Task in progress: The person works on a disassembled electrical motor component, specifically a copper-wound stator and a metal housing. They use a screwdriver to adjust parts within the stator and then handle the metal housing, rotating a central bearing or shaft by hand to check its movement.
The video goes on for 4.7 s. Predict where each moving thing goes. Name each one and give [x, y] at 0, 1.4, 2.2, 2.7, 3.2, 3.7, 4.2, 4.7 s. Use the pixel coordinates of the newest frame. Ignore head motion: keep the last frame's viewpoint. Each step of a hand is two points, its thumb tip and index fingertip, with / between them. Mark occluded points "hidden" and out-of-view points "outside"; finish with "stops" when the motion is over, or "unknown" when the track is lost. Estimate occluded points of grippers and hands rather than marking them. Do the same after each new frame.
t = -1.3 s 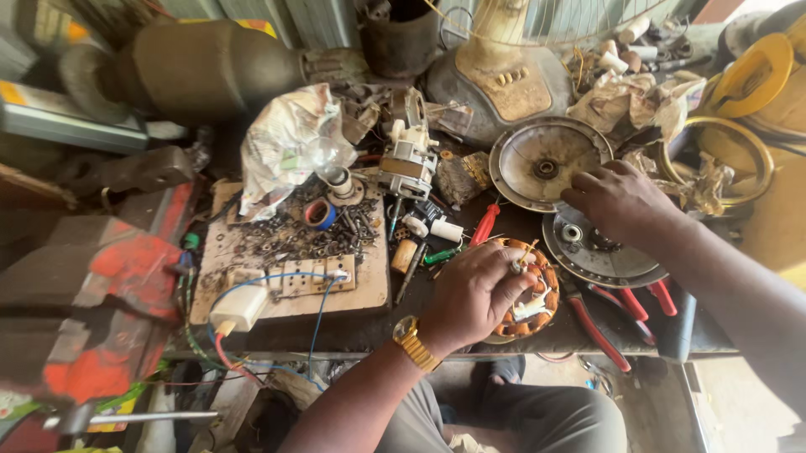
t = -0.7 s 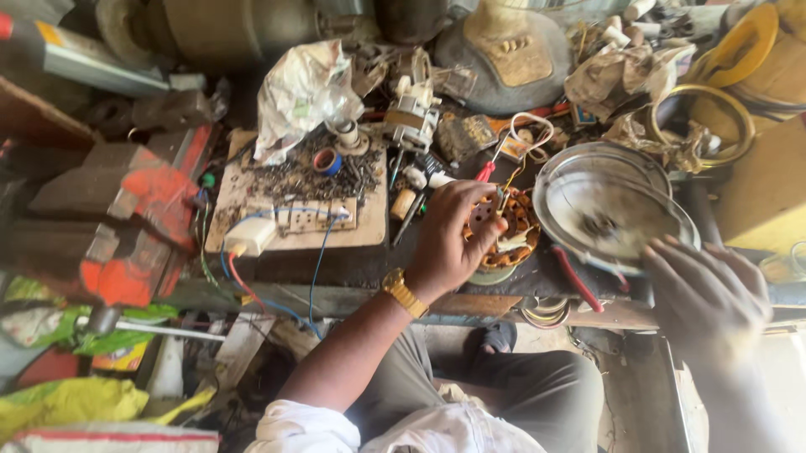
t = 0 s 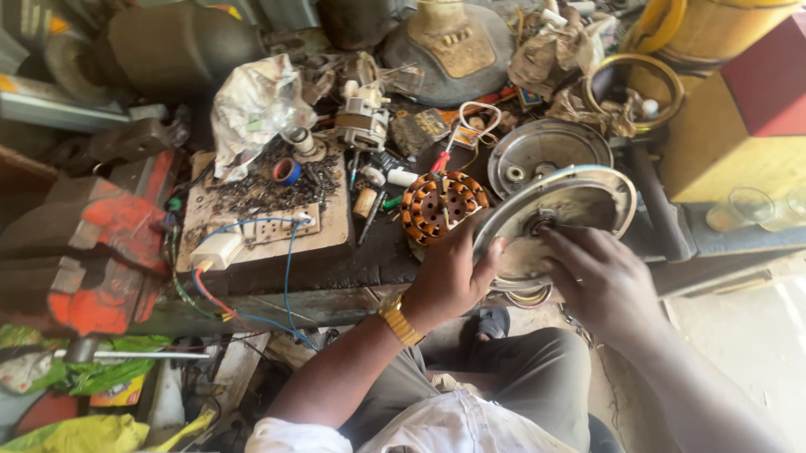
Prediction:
round metal fan housing cover with bearing: [552, 226] [578, 219] [468, 120] [411, 211] [387, 211] [427, 192] [446, 188] [445, 155]
copper-wound stator on wire spool: [445, 210] [463, 126] [451, 83] stops
left hand: [500, 244]/[495, 216] [433, 122]/[433, 124] [447, 143]/[439, 123] [425, 203]/[426, 199] [421, 203]/[422, 199] [429, 203]/[426, 189] [430, 203]/[436, 177] [430, 204]/[437, 174]
right hand: [550, 264]/[546, 228] [610, 292]/[573, 246] [484, 224]/[465, 195] [484, 249]/[463, 216] [455, 242]/[450, 218] [491, 240]/[463, 216] [481, 243]/[471, 215] [554, 122]/[566, 90]

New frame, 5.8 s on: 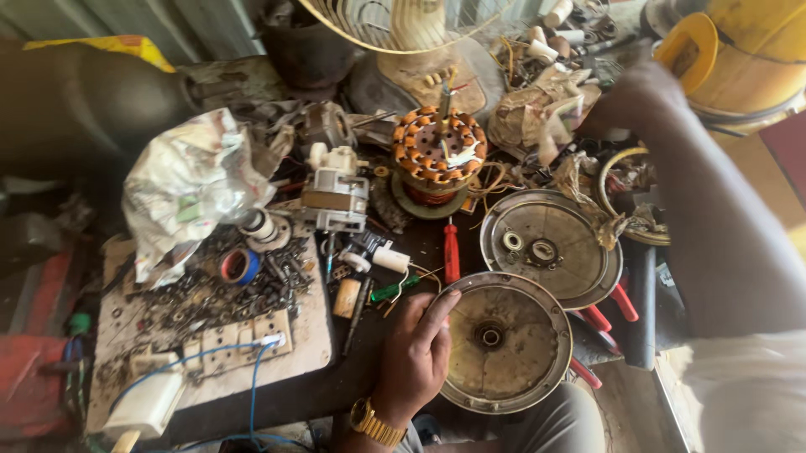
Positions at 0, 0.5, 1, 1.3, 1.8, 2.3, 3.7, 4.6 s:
round metal fan housing cover with bearing: [496, 341] outside outside outside outside outside outside outside
small open tin of grease: hidden [536, 249] [481, 387] [482, 395] [508, 384] [514, 400] [291, 326] [291, 326]
left hand: [445, 322]/[454, 288] [434, 313]/[439, 280] [475, 366]/[418, 319] [477, 367]/[437, 339] [474, 362]/[472, 347] [477, 373]/[493, 360] [458, 413]/[466, 391] outside/[438, 367]
right hand: [584, 126]/[636, 45] [529, 286]/[580, 194] [478, 409]/[516, 361] [554, 430]/[598, 365] [506, 411]/[501, 386] [504, 390]/[506, 408] [559, 396]/[543, 383] [496, 435]/[480, 361]

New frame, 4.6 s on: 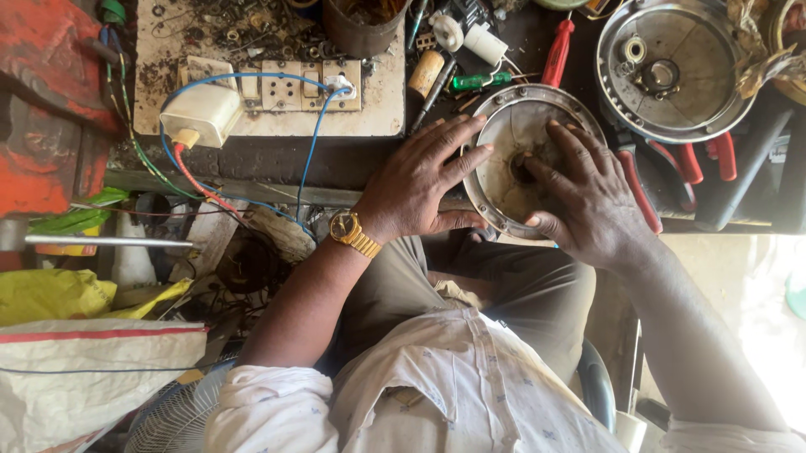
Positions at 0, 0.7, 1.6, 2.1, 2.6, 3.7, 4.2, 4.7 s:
round metal fan housing cover with bearing: [531, 161] [551, 180] [538, 168] [525, 170] [527, 167] [527, 160] stops
right hand: [525, 221]/[528, 160] [527, 230]/[538, 168] [535, 234]/[545, 165] [511, 240]/[527, 160] [519, 222]/[536, 145] [513, 232]/[528, 151] [527, 232]/[538, 162] [534, 224]/[541, 158]

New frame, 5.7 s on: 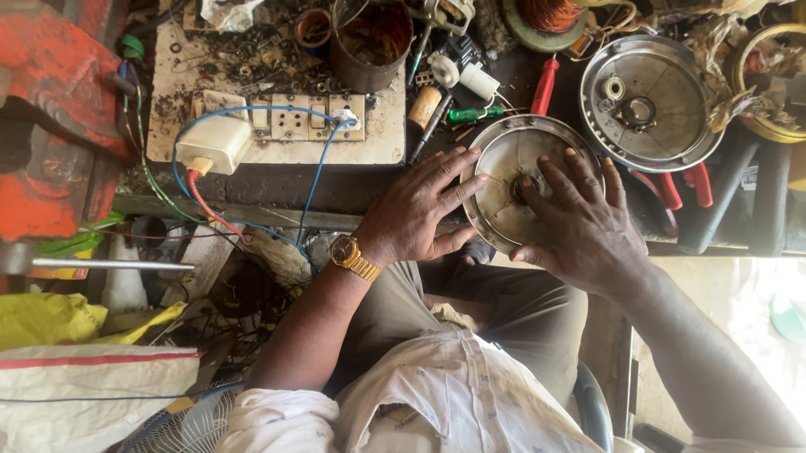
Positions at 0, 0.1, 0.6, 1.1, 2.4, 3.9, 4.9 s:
left hand: [475, 231]/[482, 177] [466, 220]/[483, 175] [481, 242]/[484, 170] [479, 241]/[485, 178] [469, 225]/[477, 177] [473, 233]/[479, 181] [484, 242]/[490, 159]
right hand: [510, 255]/[524, 184] [517, 250]/[530, 183] [514, 249]/[523, 181] [525, 232]/[542, 165] [521, 250]/[529, 177] [508, 207]/[504, 180] [502, 243]/[521, 178]

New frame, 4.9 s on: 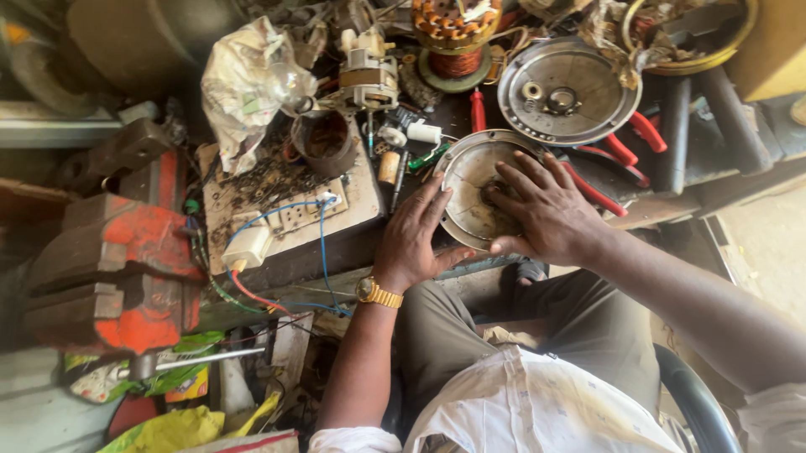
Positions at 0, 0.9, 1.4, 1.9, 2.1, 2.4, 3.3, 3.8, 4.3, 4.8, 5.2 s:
green-handled screwdriver: [428, 157] [428, 157] [428, 157] [428, 157] [428, 157] [428, 157] [473, 118] [510, 86] [615, 149] [598, 146] [535, 153]
left hand: [474, 253]/[447, 184] [458, 239]/[445, 186] [470, 247]/[440, 186] [469, 248]/[441, 189] [468, 250]/[439, 191] [467, 249]/[438, 187] [465, 253]/[439, 204] [466, 249]/[442, 202] [475, 248]/[448, 194] [480, 254]/[452, 198] [480, 254]/[453, 199]
right hand: [490, 248]/[490, 188] [506, 250]/[493, 192] [497, 248]/[484, 187] [499, 255]/[483, 191] [518, 249]/[501, 192] [526, 244]/[517, 182] [423, 156]/[385, 118] [528, 96]/[556, 13] [594, 168]/[637, 121] [576, 166]/[627, 100] [525, 174]/[538, 114]

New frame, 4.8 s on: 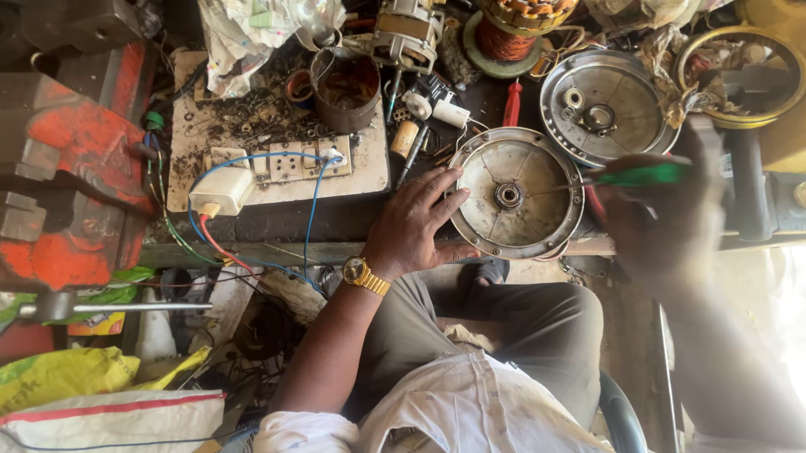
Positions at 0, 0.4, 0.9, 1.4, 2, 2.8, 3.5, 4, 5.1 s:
green-handled screwdriver: [636, 176] [567, 165] [564, 172] [553, 173] [553, 158] [489, 183] [537, 168] [492, 155] [502, 159]
left hand: [481, 255]/[465, 189] [481, 256]/[466, 191] [481, 258]/[465, 191] [481, 257]/[465, 192] [479, 258]/[466, 194] [480, 256]/[464, 197] [519, 231]/[511, 176] [519, 209]/[513, 178] [526, 214]/[521, 192]
right hand: [607, 190]/[691, 139] [549, 185]/[589, 126] [528, 185]/[580, 129] [530, 190]/[559, 127] [536, 184]/[541, 127] [500, 200]/[471, 163] [537, 212]/[559, 98] [560, 270]/[558, 231] [566, 268]/[550, 237]

